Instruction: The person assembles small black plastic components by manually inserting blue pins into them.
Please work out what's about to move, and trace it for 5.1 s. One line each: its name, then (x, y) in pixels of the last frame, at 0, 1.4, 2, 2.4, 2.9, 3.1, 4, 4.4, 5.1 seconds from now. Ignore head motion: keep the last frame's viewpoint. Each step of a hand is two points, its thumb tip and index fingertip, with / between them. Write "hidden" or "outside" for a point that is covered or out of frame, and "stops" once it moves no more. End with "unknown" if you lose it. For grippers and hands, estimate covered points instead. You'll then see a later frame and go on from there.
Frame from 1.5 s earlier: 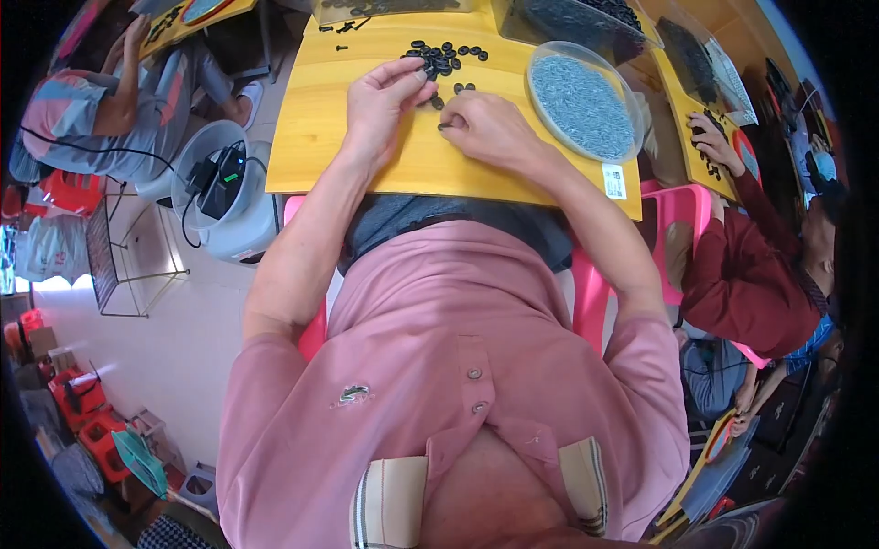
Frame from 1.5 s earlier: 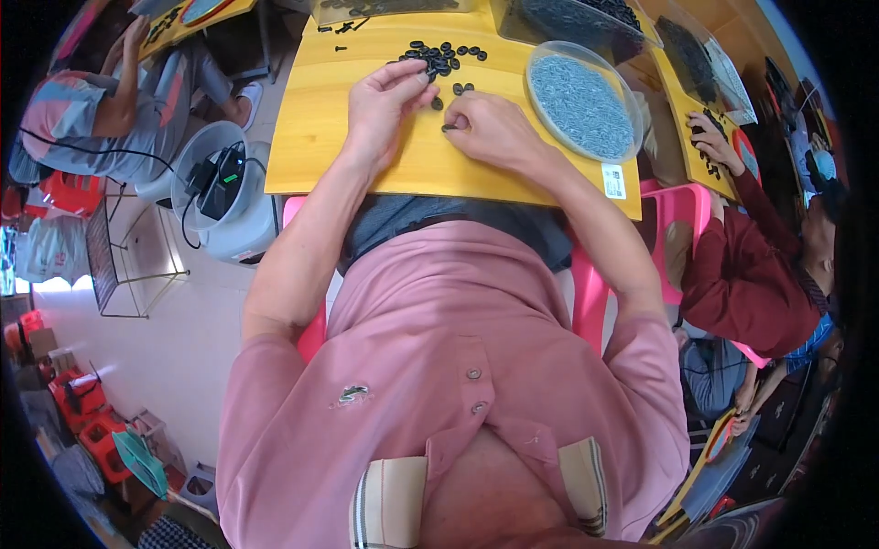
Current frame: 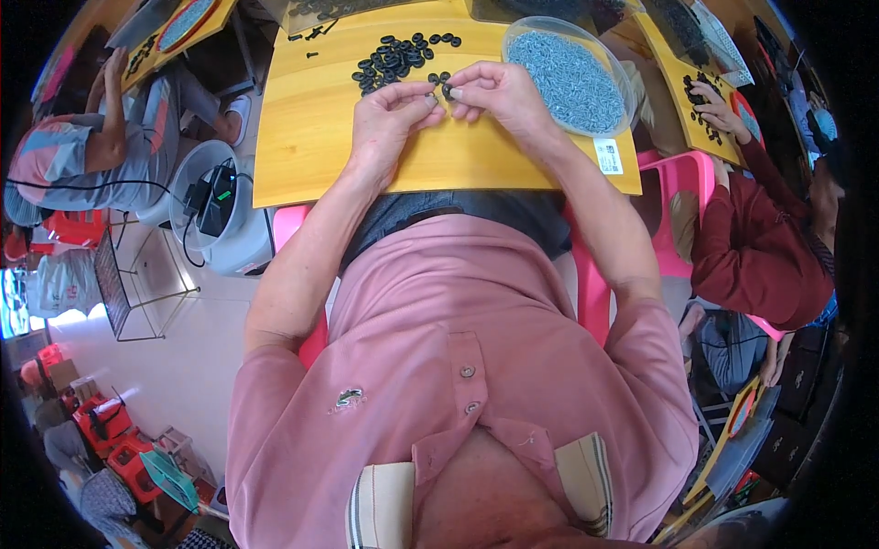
black oval plastic shell: (449, 92) (442, 97) (451, 103) (450, 108) (449, 114) (464, 113) hidden hidden hidden
small black plastic plunger: (431, 96) (435, 101) (447, 103) (446, 108) (444, 114) (460, 113) hidden hidden hidden
left hand: (430, 99)/(430, 89) (431, 101)/(431, 94) (450, 114)/(447, 92) (455, 122)/(450, 97) (457, 124)/(450, 107) (453, 117)/(445, 98) (352, 61)/(352, 51) (393, 77)/(394, 65) (402, 86)/(400, 73)
right hand: (457, 90)/(450, 89) (452, 96)/(445, 91) (459, 94)/(457, 89) (455, 101)/(458, 96) (453, 108)/(455, 102) (466, 106)/(462, 103) (480, 407)/(441, 444) (420, 47)/(405, 38) (428, 61)/(430, 55)

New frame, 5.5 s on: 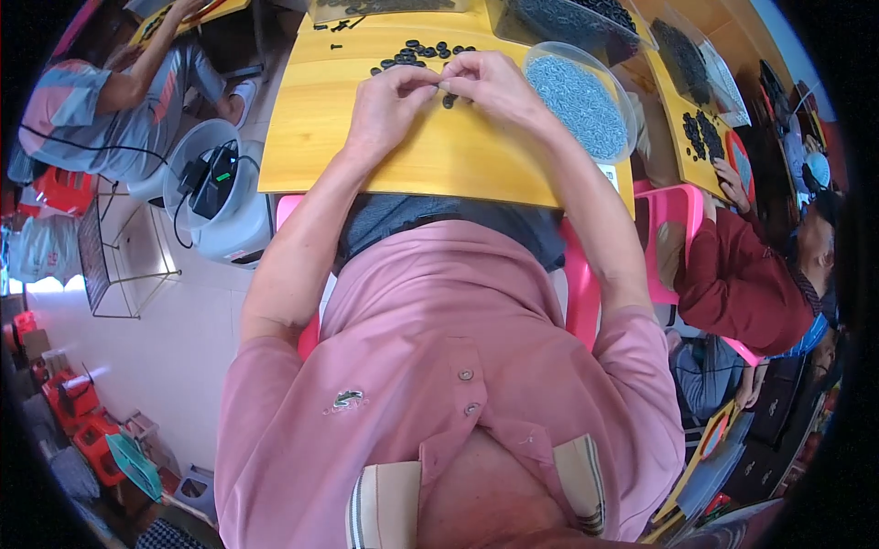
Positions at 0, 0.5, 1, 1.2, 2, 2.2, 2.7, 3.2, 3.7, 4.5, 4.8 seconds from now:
small black plastic plunger: (438, 84) (426, 84) (428, 87) (434, 88) (434, 87) (436, 93) (447, 102) (450, 106) (452, 106) (450, 101) (415, 69)
small blue metal spring pin: hidden hidden hidden hidden hidden hidden (478, 99) (455, 105) (457, 106) (452, 103) hidden
left hand: (430, 91)/(434, 75) (423, 86)/(427, 76) (426, 89)/(427, 79) (430, 90)/(431, 82) (429, 87)/(431, 82) (432, 92)/(432, 82) (445, 105)/(447, 92) (447, 109)/(450, 98) (449, 110)/(452, 99) (448, 103)/(449, 92) (412, 74)/(413, 60)
right hand: (447, 87)/(448, 84) (568, 80)/(568, 75) (562, 115)/(560, 105) (564, 111)/(565, 101) (562, 106)/(562, 100) (565, 97)/(563, 93) (493, 97)/(493, 92) (473, 110)/(471, 105) (473, 108)/(470, 103) (468, 101)/(465, 99) (487, 82)/(483, 75)

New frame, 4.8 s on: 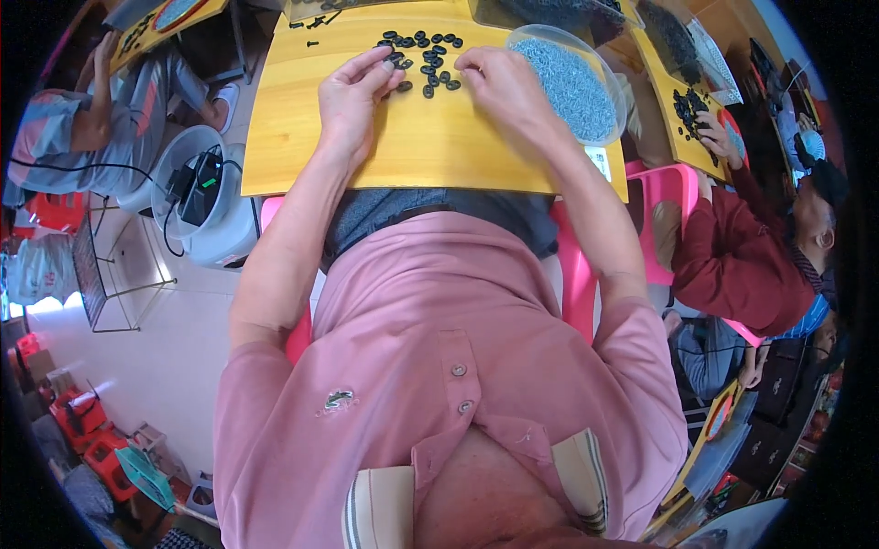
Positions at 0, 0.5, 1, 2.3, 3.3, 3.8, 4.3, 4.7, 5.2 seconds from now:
black oval plastic shell: (453, 85) (450, 89) (453, 99) (440, 82) (437, 87) (435, 86) (434, 87) (434, 87) (445, 97)
small black plastic plunger: (393, 60) (408, 72) (419, 79) (423, 84) (429, 91) (429, 90) (428, 90) (429, 91) (440, 97)
left hand: (391, 66)/(391, 51) (402, 74)/(404, 61) (414, 81)/(416, 69) (418, 87)/(419, 75) (425, 90)/(427, 82) (422, 90)/(423, 82) (425, 90)/(423, 82) (426, 93)/(423, 80) (448, 110)/(442, 88)
right hand: (468, 69)/(465, 61) (458, 90)/(459, 81) (459, 97)/(462, 89) (448, 83)/(440, 73) (446, 86)/(438, 79) (445, 88)/(439, 82) (444, 86)/(437, 79) (444, 86)/(436, 79) (451, 91)/(454, 87)

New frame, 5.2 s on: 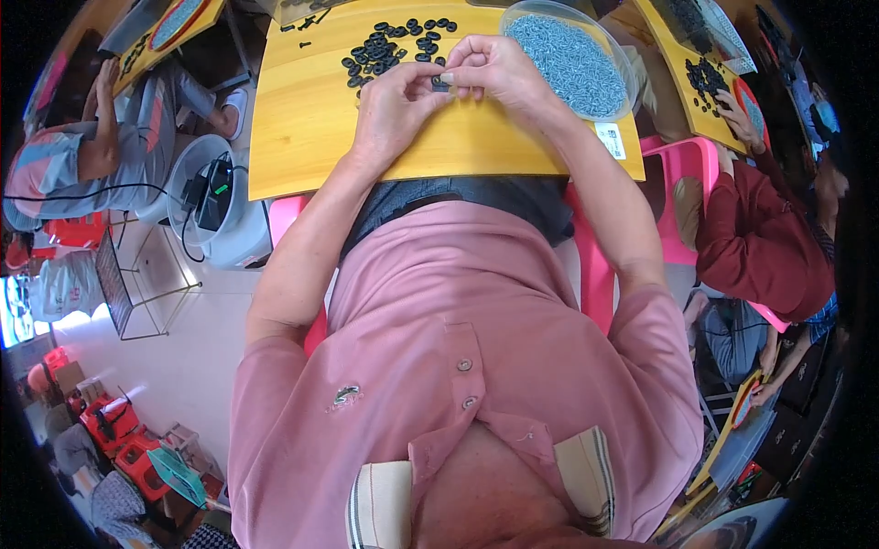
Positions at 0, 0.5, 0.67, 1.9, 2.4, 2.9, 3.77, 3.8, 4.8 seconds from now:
left hand: (447, 96)/(438, 74) (450, 96)/(432, 80) (450, 95)/(430, 80) (467, 142)/(449, 135) (466, 132)/(449, 129) (416, 76)/(421, 69) (426, 89)/(429, 75) (426, 89)/(429, 75) (418, 78)/(422, 69)
right hand: (447, 76)/(450, 73) (444, 83)/(446, 80) (442, 82)/(445, 78) (427, 43)/(421, 42) (416, 57)/(419, 50) (432, 74)/(435, 70) (443, 84)/(440, 84) (444, 82)/(440, 84) (552, 67)/(551, 61)

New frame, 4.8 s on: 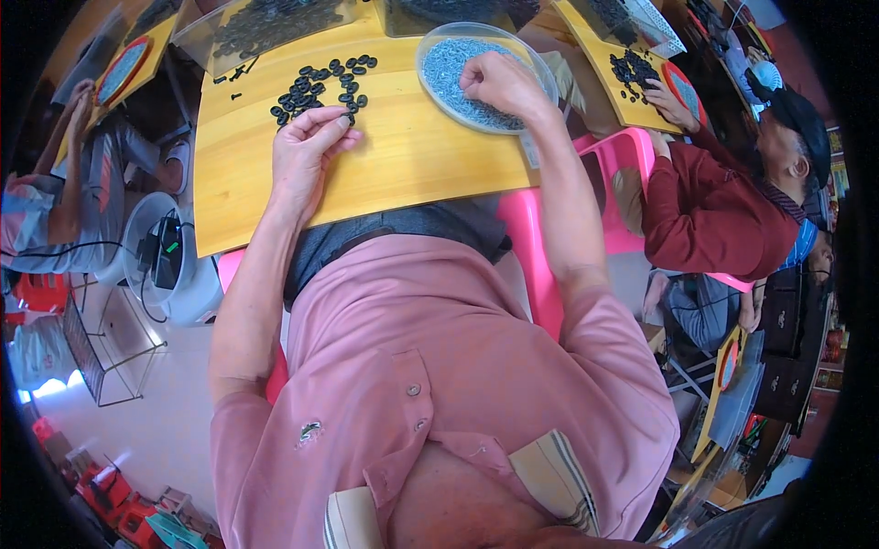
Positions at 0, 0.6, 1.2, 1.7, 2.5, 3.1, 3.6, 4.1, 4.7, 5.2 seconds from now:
small blue metal spring pin: hidden (400, 91) (365, 117) stops
right hand: (471, 88)/(471, 82) (409, 89)/(401, 85) (375, 116)/(370, 113) (371, 117)/(367, 114) (369, 117)/(365, 118) (372, 117)/(367, 115) (371, 116)/(364, 112) (371, 114)/(372, 117) stops

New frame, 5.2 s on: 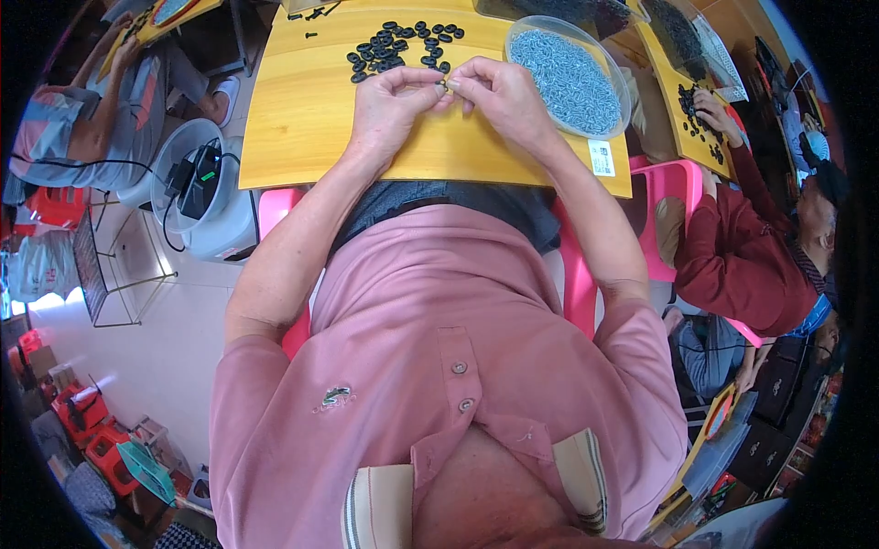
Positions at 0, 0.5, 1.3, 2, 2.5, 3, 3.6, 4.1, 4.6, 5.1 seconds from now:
small black plastic plunger: (441, 85) (443, 81) (438, 82) (440, 78) (437, 79) (436, 81) (419, 65) (397, 54) (421, 73) (424, 76)
left hand: (439, 85)/(440, 76) (441, 84)/(440, 74) (438, 84)/(436, 74) (435, 82)/(435, 72) (433, 83)/(431, 73) (436, 84)/(434, 74) (414, 69)/(415, 58) (393, 57)/(390, 47) (418, 75)/(417, 65) (421, 78)/(420, 69)
right hand: (456, 81)/(452, 84) (461, 73)/(446, 81) (450, 76)/(444, 79) (455, 78)/(450, 74) (448, 79)/(446, 80) (452, 78)/(453, 78) (467, 64)/(464, 60) (452, 69)/(449, 63) (459, 70)/(451, 66) (452, 70)/(443, 64)

